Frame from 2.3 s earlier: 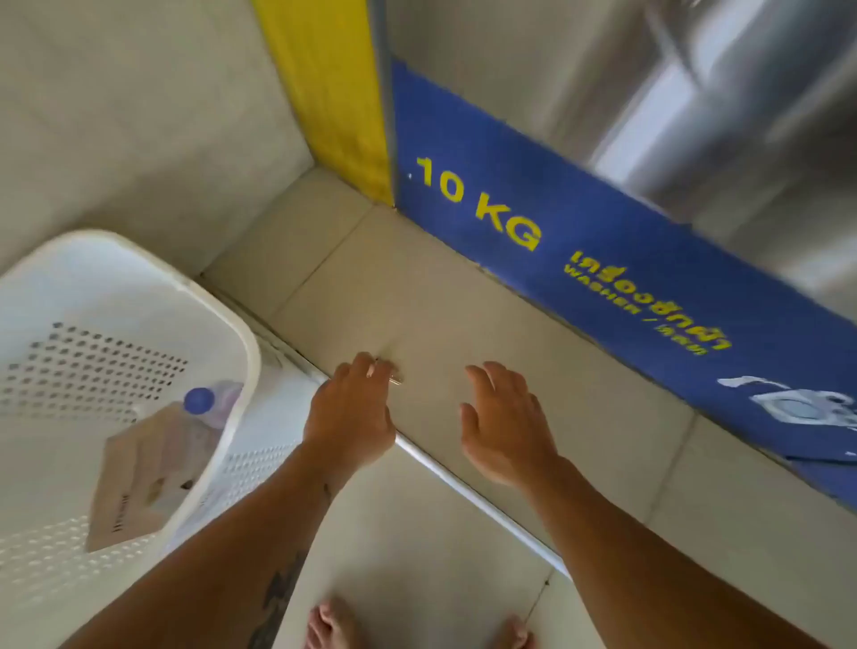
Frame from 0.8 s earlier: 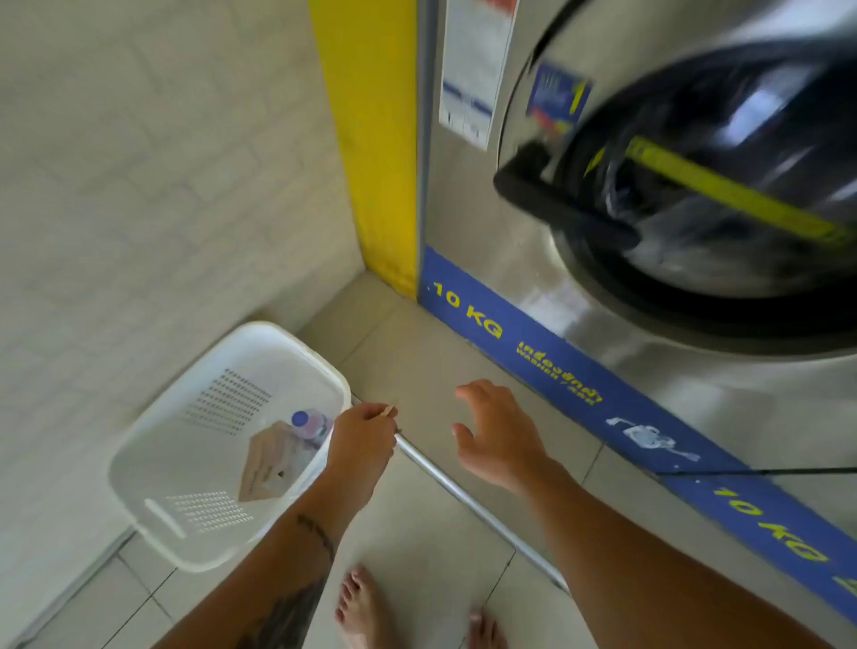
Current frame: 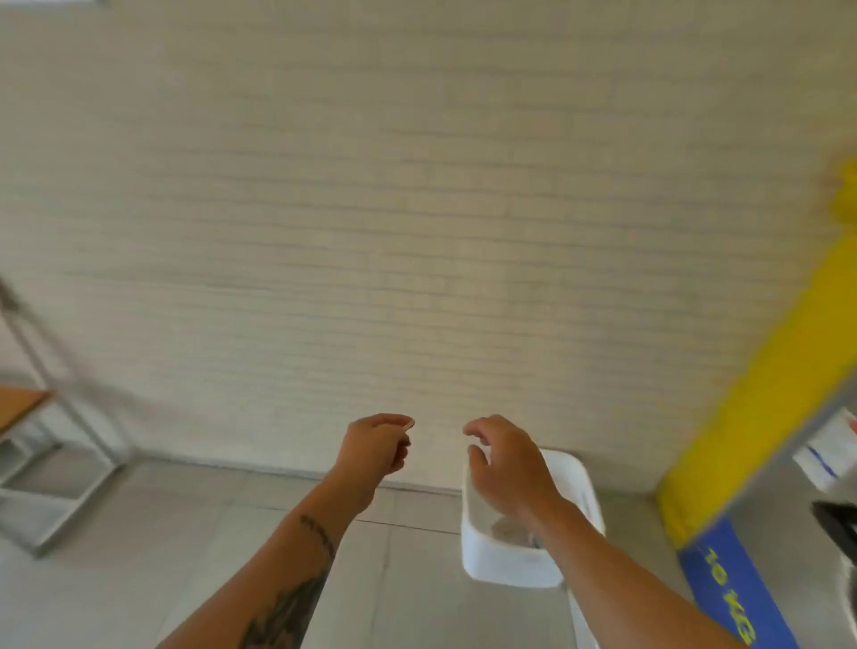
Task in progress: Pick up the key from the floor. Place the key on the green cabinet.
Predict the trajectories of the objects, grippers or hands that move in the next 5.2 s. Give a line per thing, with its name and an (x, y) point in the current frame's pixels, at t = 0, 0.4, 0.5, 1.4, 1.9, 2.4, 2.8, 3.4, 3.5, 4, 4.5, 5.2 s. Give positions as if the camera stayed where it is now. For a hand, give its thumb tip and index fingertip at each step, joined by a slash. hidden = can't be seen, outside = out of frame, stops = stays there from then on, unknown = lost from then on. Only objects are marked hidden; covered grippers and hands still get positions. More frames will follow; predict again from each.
small bunch of metal keys: hidden (84, 455) outside outside outside outside outside outside outside outside hidden hidden
left hand: (383, 441)/(400, 430) (38, 477)/(60, 465) outside outside outside outside outside outside outside outside outside outside
right hand: (462, 444)/(451, 427) (157, 439)/(155, 425) (65, 438)/(63, 424) outside outside outside outside outside outside outside outside outside

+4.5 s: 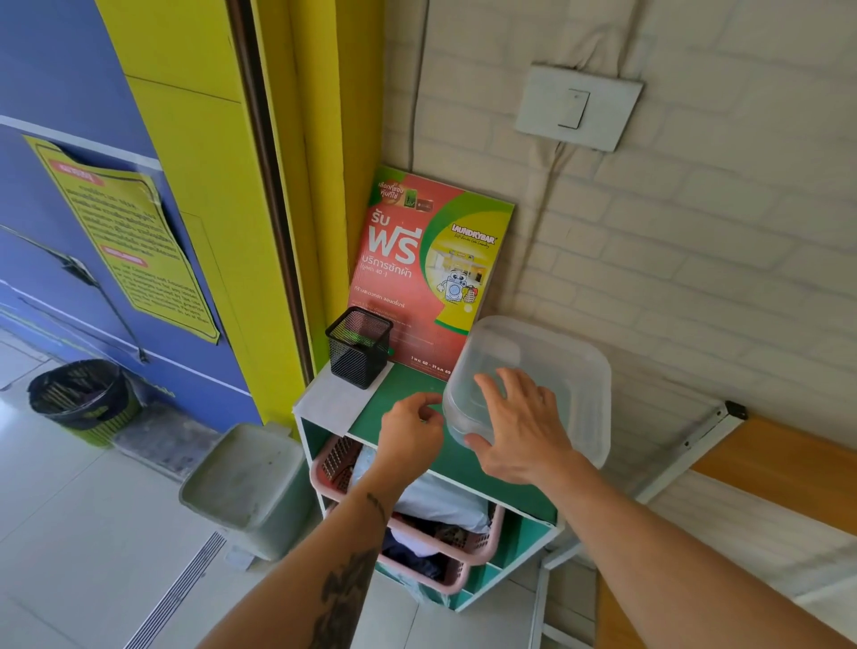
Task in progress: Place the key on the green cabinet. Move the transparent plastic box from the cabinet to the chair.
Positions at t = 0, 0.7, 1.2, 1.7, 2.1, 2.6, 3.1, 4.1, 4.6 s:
transparent plastic box lid: (532, 388) (529, 387) (533, 384) (534, 383) (527, 388) (544, 378) (705, 441) (707, 637) (687, 635)
left hand: (433, 417)/(443, 400) (447, 422)/(447, 403) (446, 416)/(447, 400) (437, 376)/(453, 358) (474, 370)/(467, 342) (495, 367)/(486, 327) (661, 438)/(649, 382) (672, 623)/(665, 585) (645, 631)/(646, 591)
right hand: (467, 435)/(481, 376) (468, 433)/(485, 390) (475, 407)/(489, 380) (481, 409)/(491, 371) (576, 398)/(596, 371) (593, 393)/(609, 371) (781, 487)/(803, 460) outside outside

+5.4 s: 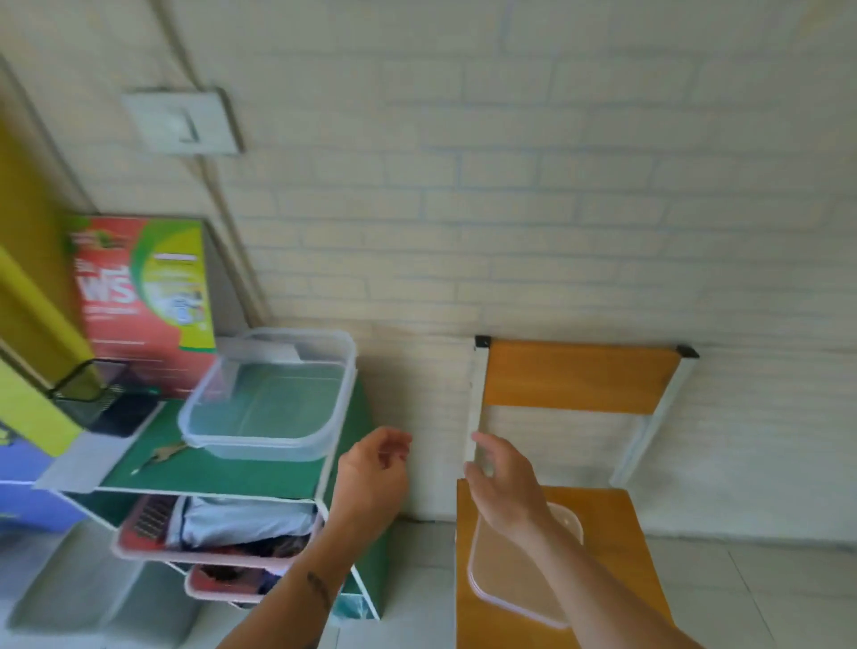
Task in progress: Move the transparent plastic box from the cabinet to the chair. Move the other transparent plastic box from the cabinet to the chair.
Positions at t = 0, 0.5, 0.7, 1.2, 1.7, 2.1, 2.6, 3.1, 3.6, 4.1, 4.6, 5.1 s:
small bunch of metal keys: (162, 456) (162, 456) (171, 454) (192, 447) (194, 442) hidden hidden hidden (275, 409) stops
left hand: (387, 465)/(416, 445) (182, 411)/(208, 390) (142, 421)/(168, 401) (171, 461)/(191, 429) (163, 451)/(186, 431) (173, 371)/(189, 354) (252, 383)/(276, 370) (246, 379)/(270, 372) (294, 368)/(314, 368) (461, 458)/(481, 457) (495, 525)/(492, 504) (498, 562)/(491, 526)
right hand: (470, 462)/(474, 431) (342, 389)/(349, 363) (324, 387)/(331, 365) (322, 389)/(332, 364) (334, 393)/(340, 364) (327, 401)/(333, 369) (320, 403)/(331, 370) (312, 399)/(326, 366) (364, 388)/(385, 358) (548, 491)/(559, 467) (575, 553)/(577, 534) (553, 569)/(567, 545)

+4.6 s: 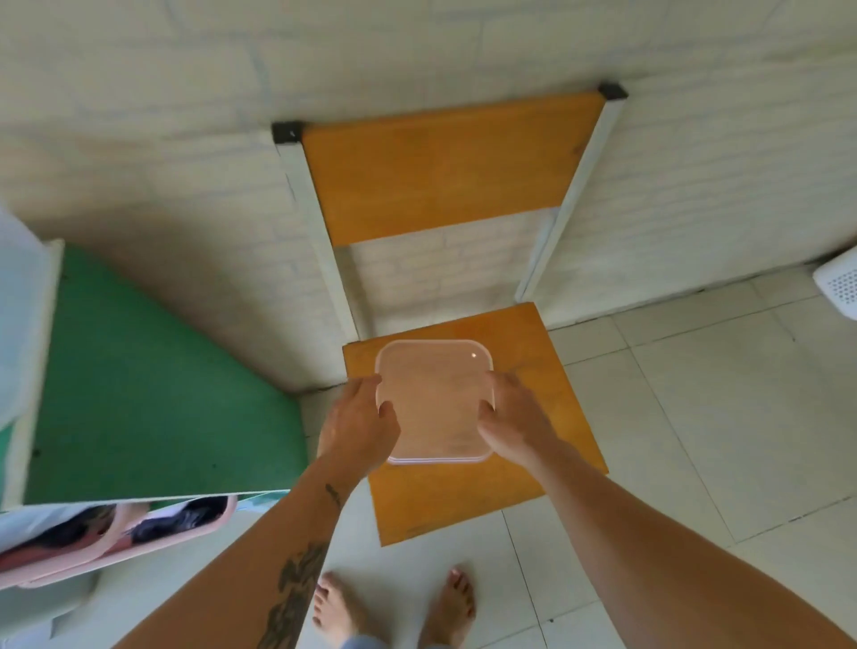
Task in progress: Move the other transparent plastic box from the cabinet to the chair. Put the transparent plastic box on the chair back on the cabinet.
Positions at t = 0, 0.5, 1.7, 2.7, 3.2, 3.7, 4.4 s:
transparent plastic box lid: (434, 400) (434, 399) (292, 225) outside outside outside outside
left hand: (384, 398)/(378, 372) (405, 423)/(390, 388) (102, 257)/(2, 116) outside outside outside outside
right hand: (485, 398)/(485, 373) (465, 410)/(477, 380) (378, 242)/(421, 140) outside outside outside outside

